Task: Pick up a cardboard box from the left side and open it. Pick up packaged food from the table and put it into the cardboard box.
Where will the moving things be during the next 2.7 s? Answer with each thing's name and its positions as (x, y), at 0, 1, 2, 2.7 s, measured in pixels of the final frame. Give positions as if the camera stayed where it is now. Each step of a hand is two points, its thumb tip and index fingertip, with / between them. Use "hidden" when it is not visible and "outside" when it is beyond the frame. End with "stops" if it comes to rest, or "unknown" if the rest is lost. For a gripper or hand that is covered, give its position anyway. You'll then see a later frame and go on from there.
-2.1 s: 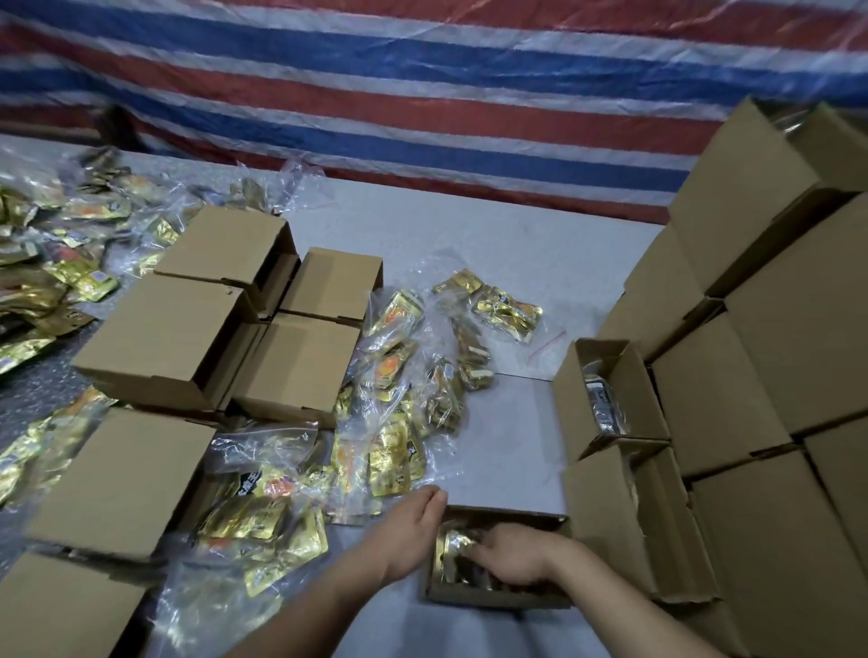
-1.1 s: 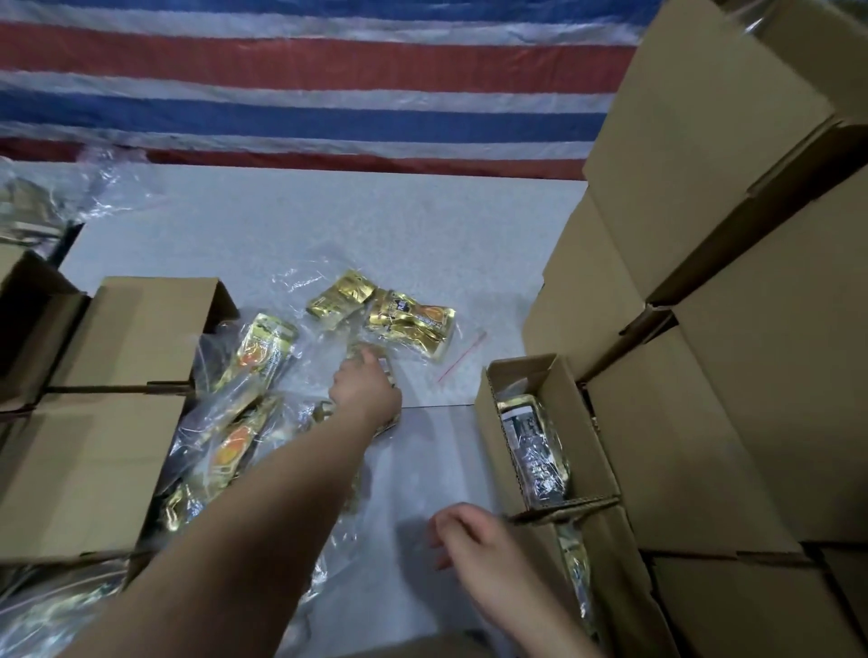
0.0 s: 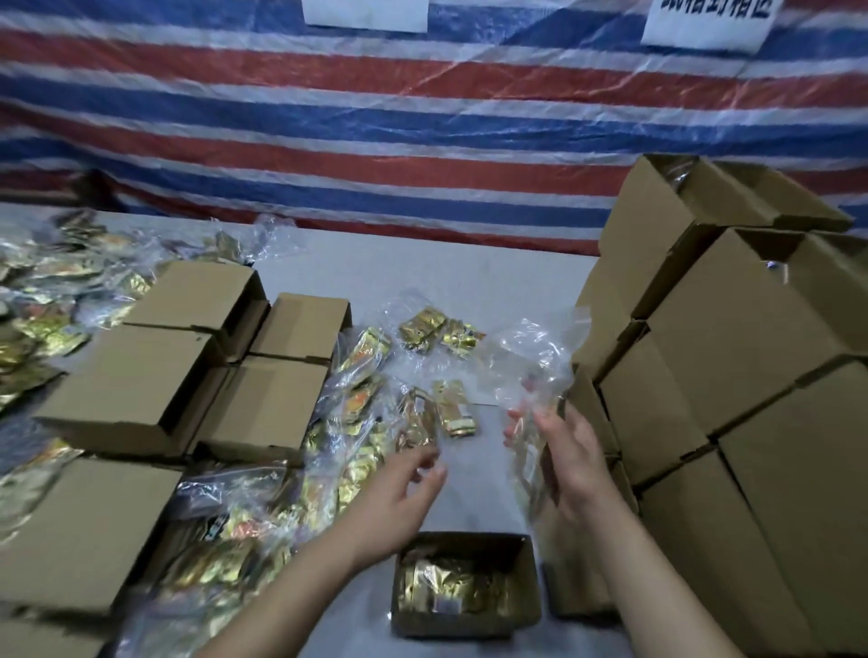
small brown cardboard box: (465, 583) (473, 592) (464, 591) (452, 638)
clear bag of gold food packets: (533, 414) (436, 593) (444, 579) (460, 648)
left hand: (450, 466)/(443, 440) (413, 544)/(417, 528) (417, 529)/(425, 512) (444, 596)/(420, 578)
right hand: (517, 408)/(515, 392) (447, 604)/(443, 590) (465, 553)/(476, 569) (498, 628)/(490, 598)

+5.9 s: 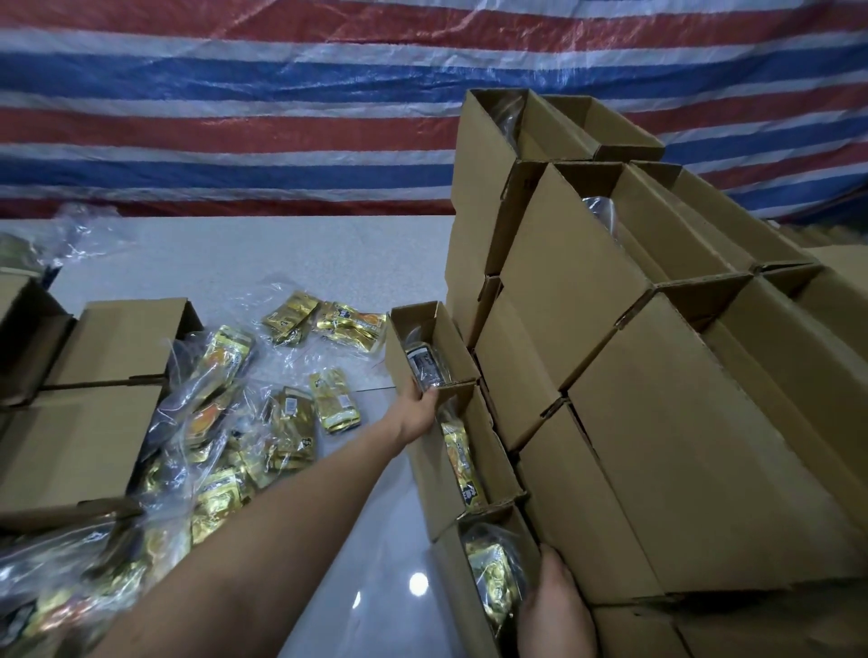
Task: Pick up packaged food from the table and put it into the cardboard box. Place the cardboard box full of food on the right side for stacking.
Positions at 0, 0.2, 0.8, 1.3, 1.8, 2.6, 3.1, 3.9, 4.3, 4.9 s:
small brown cardboard box: outside outside outside outside (285, 514) (357, 615) stops
clear zip bag of gold and orange food packets: (351, 327) (351, 327) (351, 327) (351, 327) (351, 327) (351, 327) (360, 324) (317, 269) (342, 440) outside

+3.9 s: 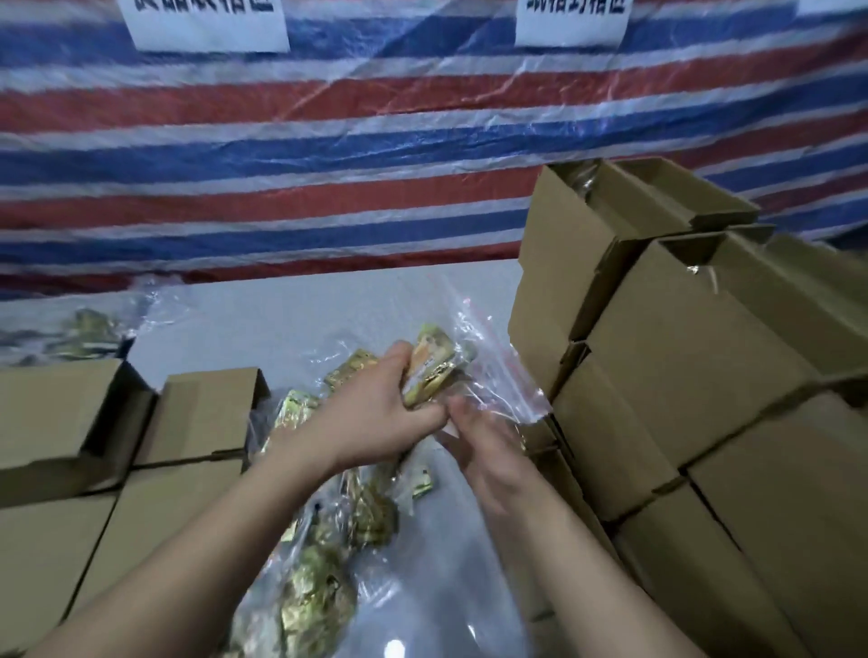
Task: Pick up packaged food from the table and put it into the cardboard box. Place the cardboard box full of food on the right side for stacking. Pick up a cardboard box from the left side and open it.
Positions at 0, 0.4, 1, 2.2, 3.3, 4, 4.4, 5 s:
clear zip bag of gold and orange food packets: (441, 369) (501, 564) outside outside hidden hidden outside hidden
clear bag of gold food packets: (349, 369) (349, 369) (349, 369) (349, 369) (360, 367) (404, 356) (489, 501) outside
left hand: (444, 406)/(425, 381) (501, 599)/(470, 470) outside outside (372, 394)/(348, 361) (409, 383)/(407, 380) (502, 614)/(480, 495) outside
right hand: (434, 389)/(410, 379) (495, 489)/(448, 488) outside outside (409, 438)/(404, 437) (395, 370)/(387, 366) (475, 486)/(447, 478) outside

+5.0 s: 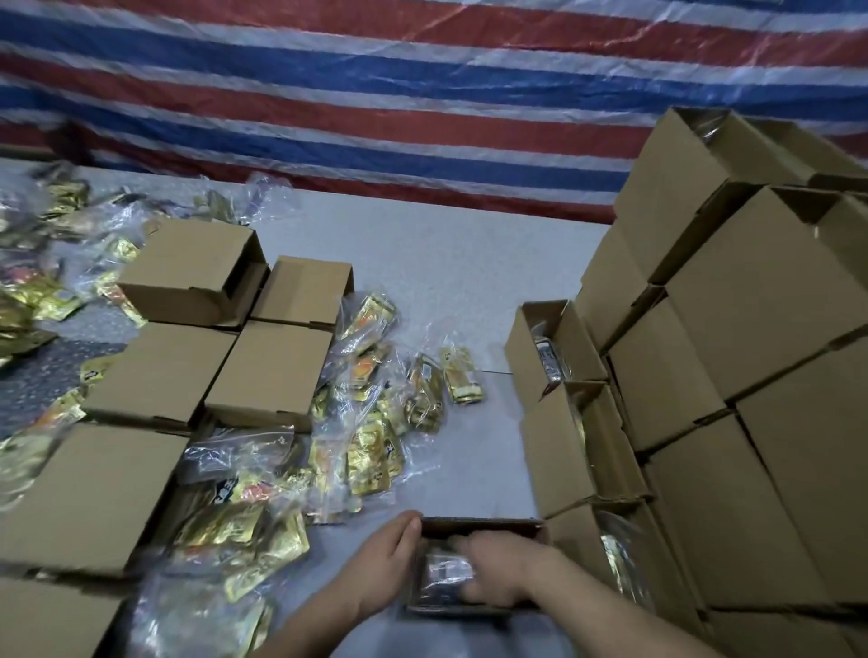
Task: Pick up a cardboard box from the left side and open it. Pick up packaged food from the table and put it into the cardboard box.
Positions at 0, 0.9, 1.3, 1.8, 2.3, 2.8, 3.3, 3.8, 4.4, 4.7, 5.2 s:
small brown cardboard box: (475, 566) (471, 557) (467, 571) (580, 394) (609, 311) (586, 298) stops
clear bag of gold food packets: (445, 574) (441, 564) (465, 575) (581, 393) (600, 306) (581, 294) (579, 303) (578, 304) (572, 299) stops
left hand: (417, 521)/(432, 534) (412, 508)/(426, 517) (419, 561)/(407, 522) (602, 367)/(548, 356) (604, 284)/(586, 293) (582, 263)/(566, 273) (575, 280)/(559, 284) (579, 261)/(550, 274) (519, 260)/(502, 279) (427, 291)/(428, 312) (288, 373)/(285, 369)
right hand: (462, 590)/(456, 553) (449, 541)/(455, 562) (495, 530)/(484, 520) (634, 376)/(638, 380) (654, 296)/(665, 269) (627, 300)/(638, 256) (627, 314)/(637, 265) (627, 301)/(640, 266) (622, 287)/(639, 267) (523, 275)/(521, 256) (427, 350)/(426, 344)

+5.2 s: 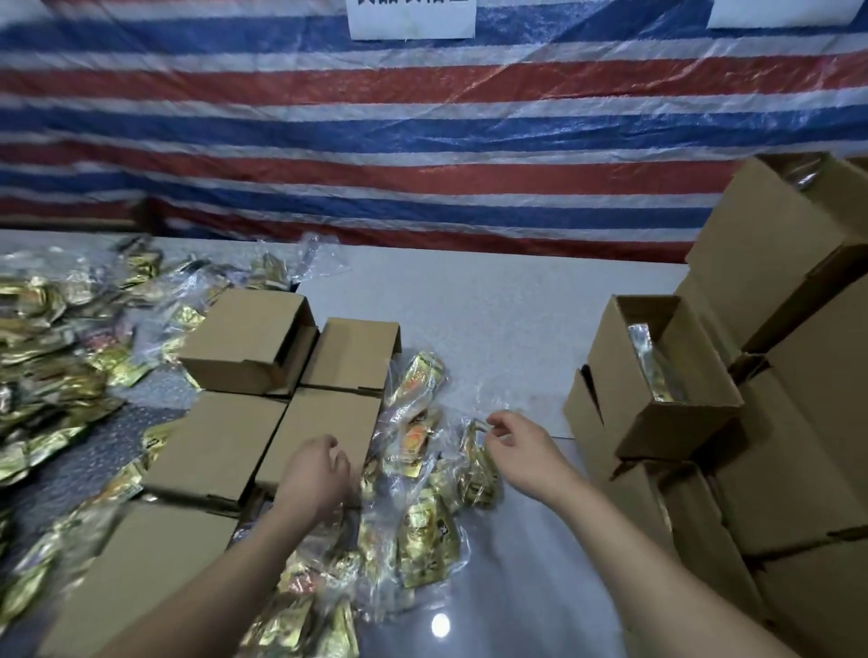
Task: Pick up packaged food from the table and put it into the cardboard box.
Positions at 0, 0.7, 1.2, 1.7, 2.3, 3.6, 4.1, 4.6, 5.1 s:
small brown cardboard box: (248, 339) (250, 342) (385, 370) (531, 650) outside outside outside outside outside
clear bag of pale gold food packets: (520, 446) (520, 446) (520, 446) (520, 446) (520, 446) (601, 415) outside outside outside
left hand: (337, 453)/(334, 446) (264, 352)/(263, 329) (340, 334)/(368, 329) (470, 578)/(486, 583) (510, 500)/(510, 495) (651, 448)/(636, 411) outside/(470, 637) outside outside/(466, 627)
right hand: (484, 431)/(482, 421) (411, 391)/(416, 369) (418, 319)/(409, 254) (568, 603)/(562, 596) (529, 607)/(546, 569) (590, 488)/(598, 377) outside outside outside

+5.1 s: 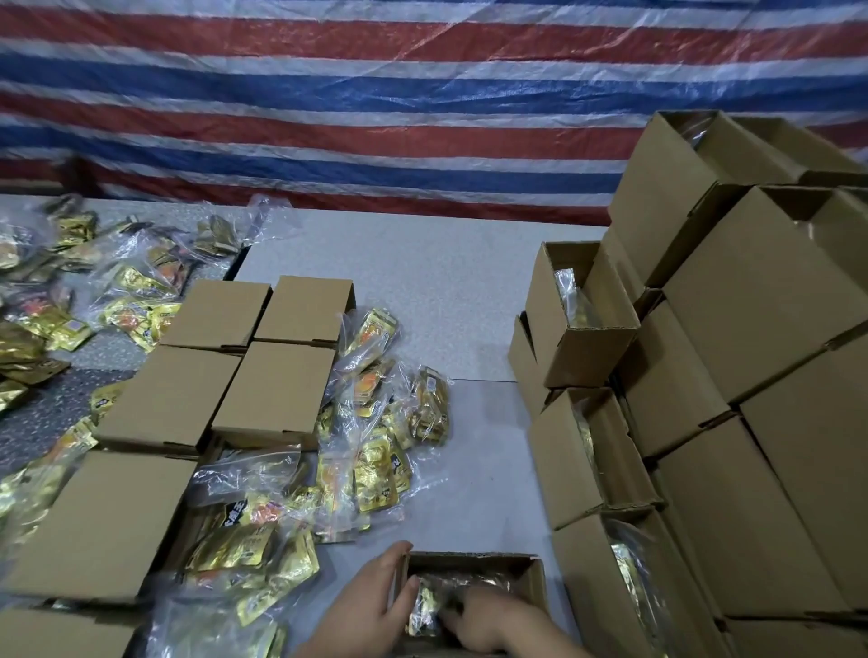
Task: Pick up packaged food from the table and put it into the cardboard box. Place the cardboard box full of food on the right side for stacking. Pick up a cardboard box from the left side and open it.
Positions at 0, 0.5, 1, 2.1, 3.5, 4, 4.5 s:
small brown cardboard box: (471, 601) (489, 546) (489, 546) (473, 632) (478, 596) (609, 441) (639, 425)
clear bag of pale gold food packets: (434, 605) (483, 565) hidden hidden hidden hidden hidden
clear bag of dark gold food packets: (430, 406) (432, 391) (456, 408) (450, 613) (465, 594) (600, 444) (641, 421)
left hand: (417, 568)/(413, 529) (448, 400)/(439, 388) (470, 423)/(445, 400) (416, 566)/(401, 530) (420, 546)/(390, 520) (556, 414)/(548, 461) (619, 378)/(615, 421)
right hand: (436, 602)/(444, 586) (493, 441)/(491, 457) (515, 441)/(509, 444) (457, 639)/(438, 595) (499, 565)/(495, 554) (645, 416)/(648, 413) (676, 418)/(692, 382)

